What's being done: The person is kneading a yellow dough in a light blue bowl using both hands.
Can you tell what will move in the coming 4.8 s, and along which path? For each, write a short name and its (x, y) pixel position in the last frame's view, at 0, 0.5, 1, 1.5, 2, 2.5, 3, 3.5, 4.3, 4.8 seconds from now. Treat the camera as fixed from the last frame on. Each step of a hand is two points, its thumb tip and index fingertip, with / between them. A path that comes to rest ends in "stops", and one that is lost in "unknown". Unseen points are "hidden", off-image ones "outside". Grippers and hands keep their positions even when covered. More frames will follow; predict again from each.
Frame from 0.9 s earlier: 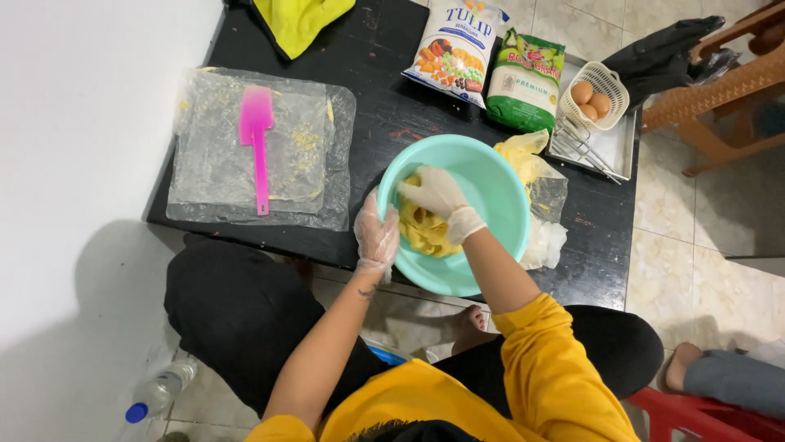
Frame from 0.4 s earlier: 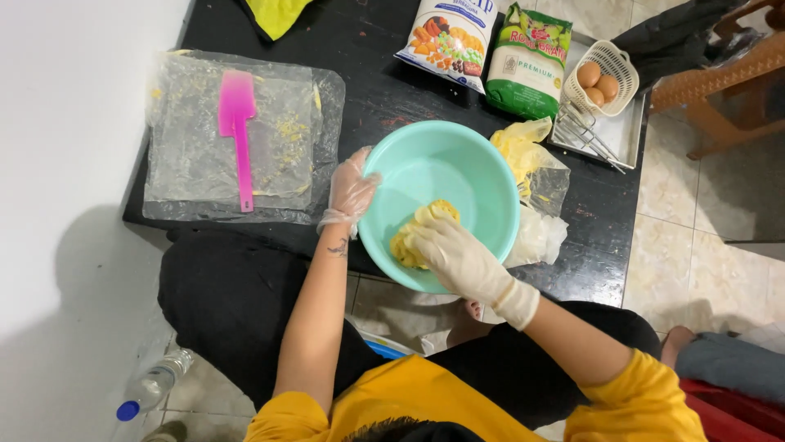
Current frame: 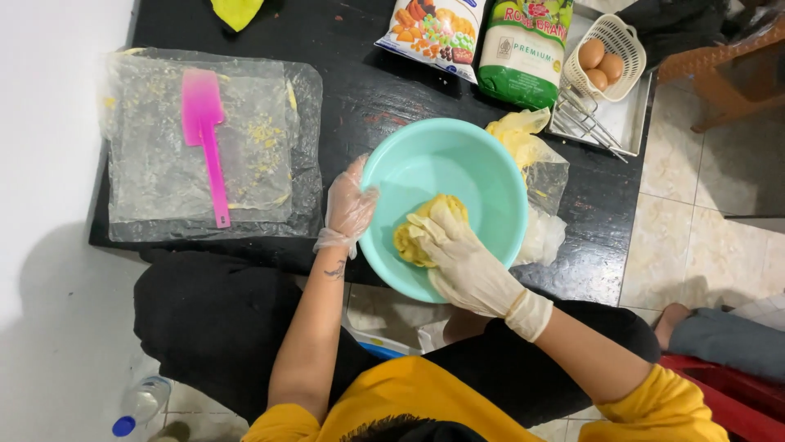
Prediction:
yellow dough: (429, 231) (421, 221) (408, 243) (413, 232) (414, 238) (409, 226) (405, 237) (408, 242) (450, 221) (441, 239)
light blue plastic bowl: (443, 210) (441, 217) (440, 232) (436, 237) (442, 235) (438, 226) stops
left hand: (377, 191)/(372, 159) (381, 197)/(375, 165) (379, 195)/(376, 161) (387, 194)/(388, 166) (390, 198)/(380, 167) (380, 205)/(374, 175) (377, 201)/(374, 174) (379, 203)/(382, 172) (379, 201)/(379, 160) (379, 199)/(373, 162)
right hand: (427, 265)/(415, 231) (373, 229)/(392, 211) (386, 231)/(409, 230) (398, 282)/(411, 251) (404, 246)/(410, 238) (406, 199)/(430, 182) (381, 269)/(396, 215) (363, 217)/(380, 195) (448, 215)/(467, 188) (406, 291)/(411, 248)

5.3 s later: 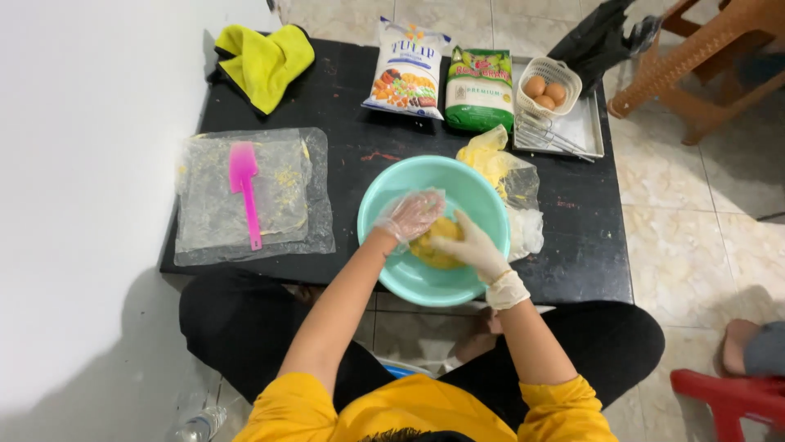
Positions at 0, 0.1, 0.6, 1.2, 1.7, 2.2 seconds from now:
yellow dough: (438, 242) (432, 247) (425, 253) (428, 249) (429, 255) (417, 262)
left hand: (440, 212)/(441, 199) (440, 215)/(436, 211) (444, 222)/(415, 227) (436, 208)/(421, 235) (444, 250)/(433, 242) (433, 223)/(425, 232)
right hand: (432, 249)/(452, 211) (425, 285)/(443, 225) (439, 279)/(436, 225) (449, 238)/(437, 230) (434, 228)/(430, 221) (436, 213)/(433, 232)

